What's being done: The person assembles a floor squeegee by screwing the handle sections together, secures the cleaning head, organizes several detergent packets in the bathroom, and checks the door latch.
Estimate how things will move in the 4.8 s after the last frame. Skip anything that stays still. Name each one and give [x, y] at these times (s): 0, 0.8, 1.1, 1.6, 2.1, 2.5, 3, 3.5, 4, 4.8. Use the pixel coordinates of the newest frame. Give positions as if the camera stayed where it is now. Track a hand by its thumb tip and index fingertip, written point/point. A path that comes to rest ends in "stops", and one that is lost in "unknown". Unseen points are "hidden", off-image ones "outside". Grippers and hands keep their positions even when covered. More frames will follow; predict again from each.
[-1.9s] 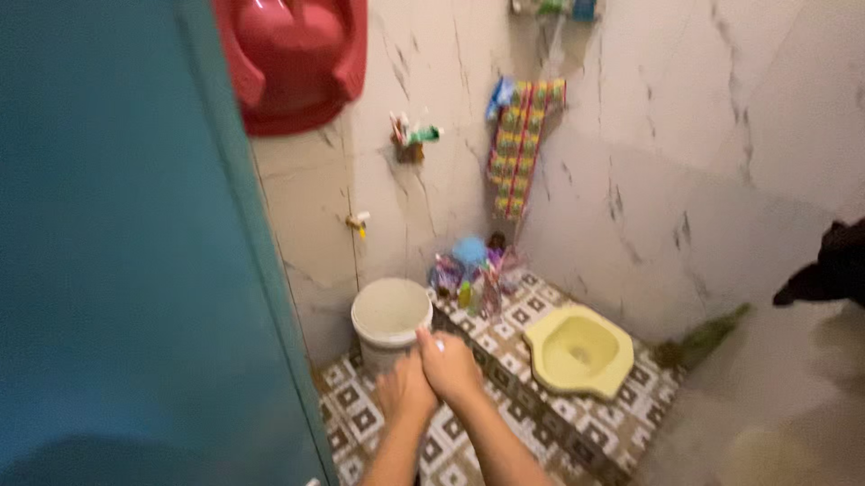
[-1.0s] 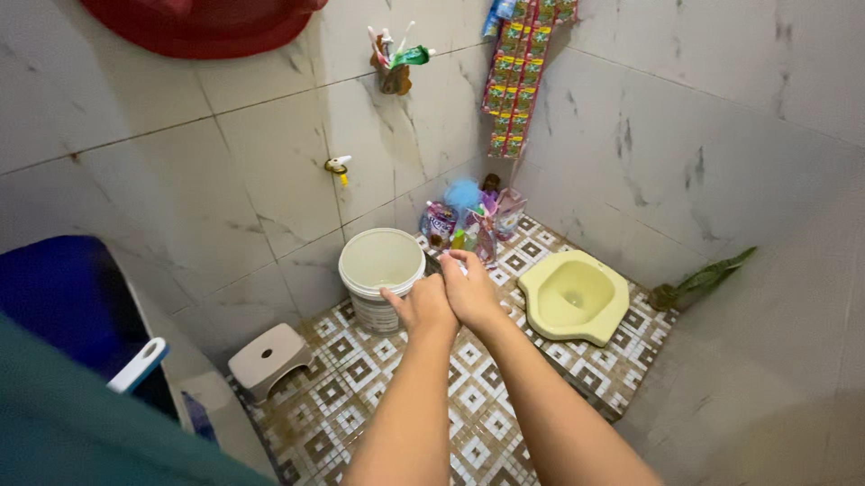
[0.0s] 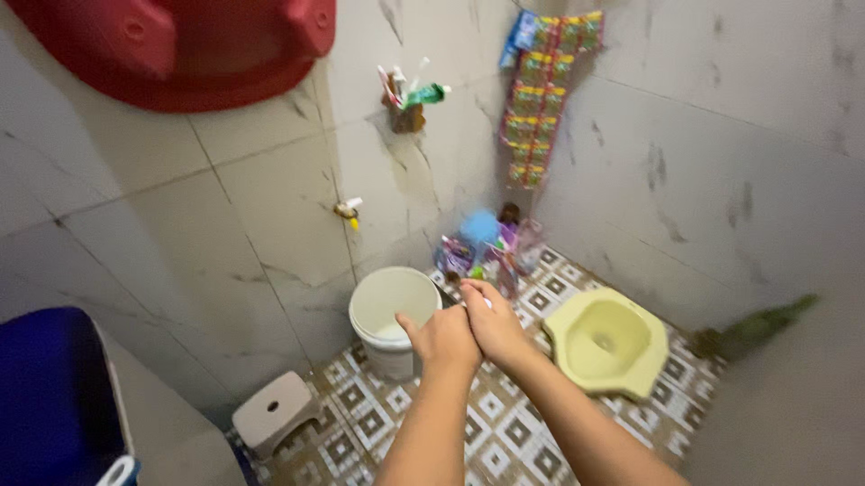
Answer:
long-handled floor squeegee with blue head: [487, 304] [445, 264] [392, 302] [354, 319] [367, 294] [394, 271] [395, 260] [393, 267] [405, 264] [404, 275]
left hand: [468, 325]/[468, 329] [446, 200]/[428, 185] [390, 242]/[373, 229] [343, 261]/[328, 261] [361, 240]/[340, 237] [386, 217]/[370, 223] [403, 214]/[385, 208] [412, 234]/[411, 224] [435, 212]/[423, 218] [407, 232]/[401, 219]
right hand: [470, 289]/[466, 285] [414, 164]/[403, 175] [358, 222]/[349, 226] [314, 228]/[308, 228] [329, 215]/[322, 220] [352, 188]/[343, 196] [370, 188]/[363, 201] [388, 195]/[382, 198] [451, 110]/[457, 136] [396, 194]/[391, 197]

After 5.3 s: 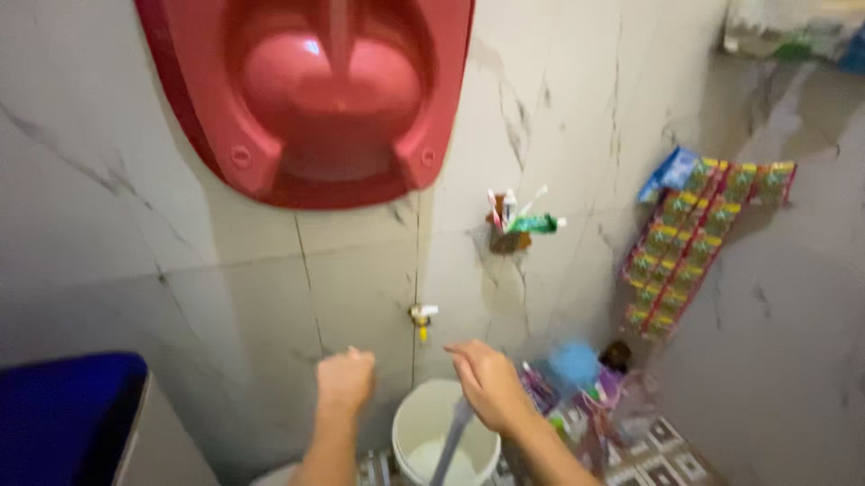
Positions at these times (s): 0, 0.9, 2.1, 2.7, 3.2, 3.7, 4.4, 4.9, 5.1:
long-handled floor squeegee with blue head: [453, 439] [584, 406] [589, 351] [601, 330] [578, 338] [565, 345] [581, 340] [594, 352] [593, 353]
red-orange detergent pouch: [599, 435] [599, 435] [599, 435] [599, 435] [601, 425] [599, 421] [557, 363] stops
left hand: [368, 372]/[370, 372] [637, 338]/[632, 322] [613, 302]/[620, 306] [630, 294]/[633, 297] [585, 354]/[592, 358] [573, 370]/[578, 372] [584, 357]/[590, 359] [596, 366]/[607, 364] [595, 366]/[606, 364]
right hand: [459, 349]/[449, 340] [620, 305]/[620, 281] [614, 315]/[601, 329] [605, 414]/[614, 426] [601, 420]/[610, 427] [609, 418]/[610, 416] [568, 377]/[573, 380] [639, 408]/[630, 404] [652, 410]/[638, 409]

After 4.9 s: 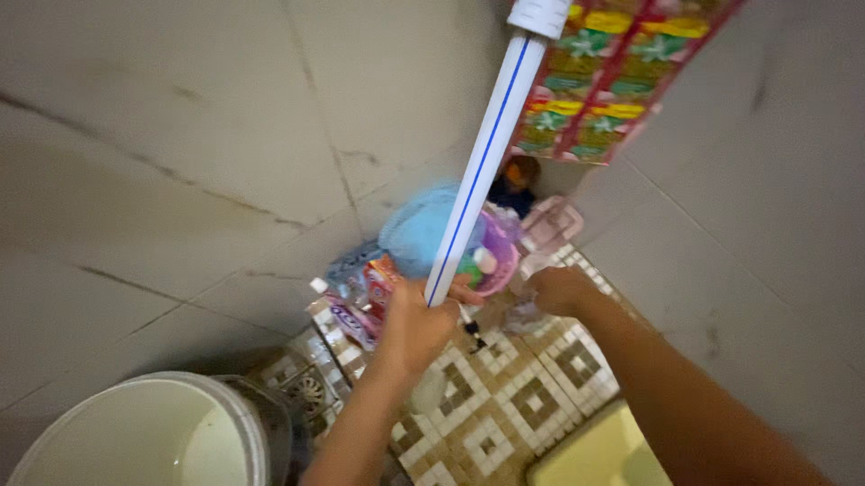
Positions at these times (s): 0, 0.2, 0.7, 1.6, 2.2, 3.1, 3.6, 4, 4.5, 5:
long-handled floor squeegee with blue head: [446, 270] [444, 268] [456, 260] [456, 250] [403, 325] hidden hidden hidden hidden hidden
pale translucent detergent pouch: [527, 313] [524, 311] [530, 314] [480, 332] [425, 352] stops
left hand: [450, 309]/[476, 297] [449, 305]/[477, 292] [473, 286]/[490, 276] [455, 275]/[468, 243] [425, 359]/[420, 368] unknown
right hand: [544, 302]/[529, 289] [566, 314]/[542, 306] [552, 291]/[554, 287] [456, 255]/[476, 249] [667, 41]/[411, 67] unknown

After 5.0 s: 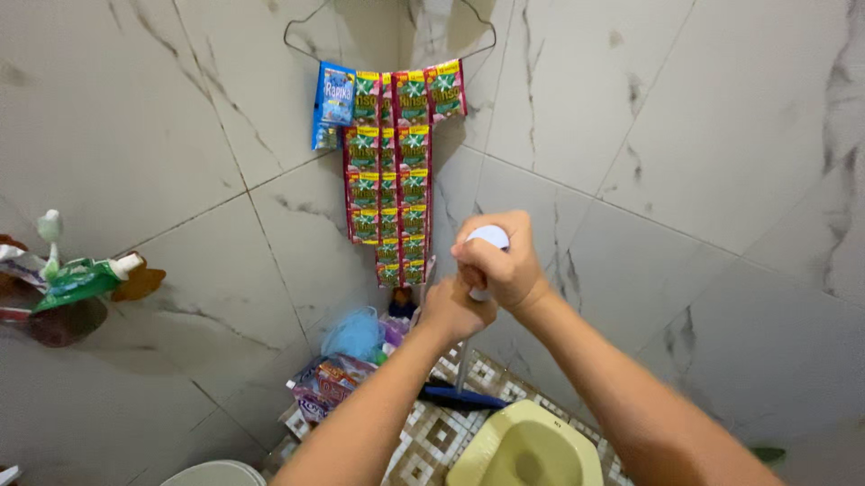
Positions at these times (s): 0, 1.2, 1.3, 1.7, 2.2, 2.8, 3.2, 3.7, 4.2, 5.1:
long-handled floor squeegee with blue head: [465, 356] [464, 346] [464, 343] [465, 362] [467, 345] [451, 359] [468, 381] [472, 377] [510, 342] [463, 418]
left hand: [488, 299]/[479, 286] [487, 281]/[473, 252] [492, 284]/[483, 264] [484, 306]/[477, 287] [489, 303]/[484, 276] [455, 326]/[460, 311] [476, 344]/[474, 331] [476, 350]/[472, 346] [517, 353]/[502, 350] [494, 348]/[482, 353]
right hand: [459, 248]/[464, 261] [427, 236]/[437, 256] [435, 232]/[443, 246] [427, 268]/[437, 270] [444, 261]/[451, 273] [422, 296]/[434, 309] [437, 341]/[452, 346] [441, 338]/[453, 342] [481, 346]/[510, 349] [458, 326]/[490, 333]

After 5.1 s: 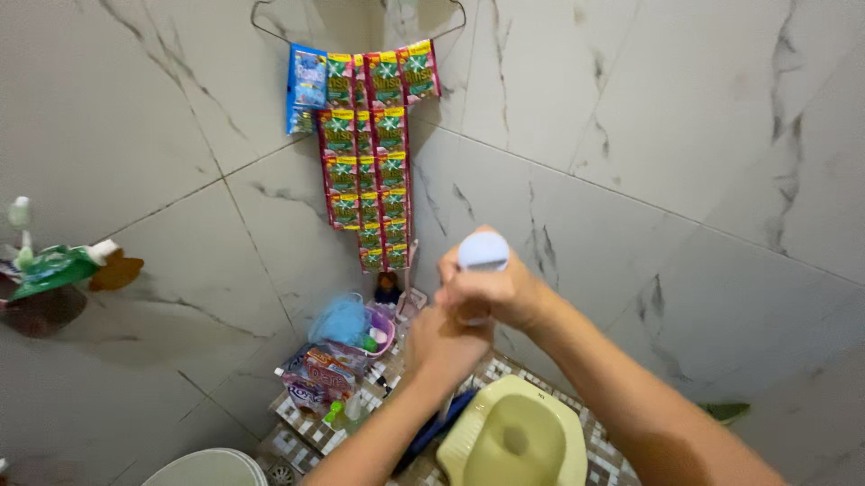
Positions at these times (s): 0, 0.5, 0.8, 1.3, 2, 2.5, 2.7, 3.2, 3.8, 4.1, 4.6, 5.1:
long-handled floor squeegee with blue head: [453, 385] [368, 445] outside [270, 474] [357, 337] [359, 323] [361, 334] [353, 335] [358, 326] stops
black pump dispenser head with tube: [383, 385] [383, 385] [383, 385] [383, 385] [383, 385] [383, 385] [383, 385] [424, 365] [436, 308] [435, 304] [430, 316] [410, 309]
left hand: [479, 319]/[468, 325] [412, 338]/[403, 347] [335, 380]/[323, 390] [326, 370]/[307, 341] [381, 289]/[382, 288] [380, 303]/[385, 307] [384, 310]/[388, 314] [374, 316]/[378, 319] [374, 318]/[380, 326] [376, 318]/[381, 326] [374, 322]/[379, 331] [368, 326]/[372, 334]
right hand: [445, 296]/[475, 302] [358, 255]/[388, 272] [225, 309]/[262, 321] [271, 328]/[277, 320] [396, 289]/[391, 302] [392, 356]/[393, 345] [389, 351]/[386, 335] [421, 373]/[427, 364] [440, 315]/[436, 308] [440, 307]/[438, 303] [437, 325]/[432, 320] [408, 316]/[427, 297]

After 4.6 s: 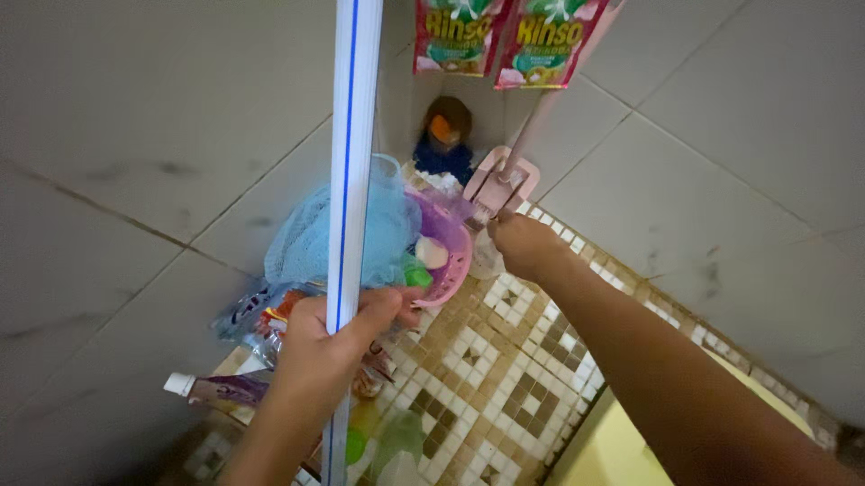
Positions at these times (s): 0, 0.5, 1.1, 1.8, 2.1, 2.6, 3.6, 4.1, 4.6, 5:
black pump dispenser head with tube: [495, 223] [528, 276] hidden hidden hidden hidden hidden hidden hidden hidden
left hand: [392, 296]/[408, 314] [374, 312]/[387, 324] unknown
right hand: [512, 244]/[498, 230] [455, 228]/[493, 183] unknown

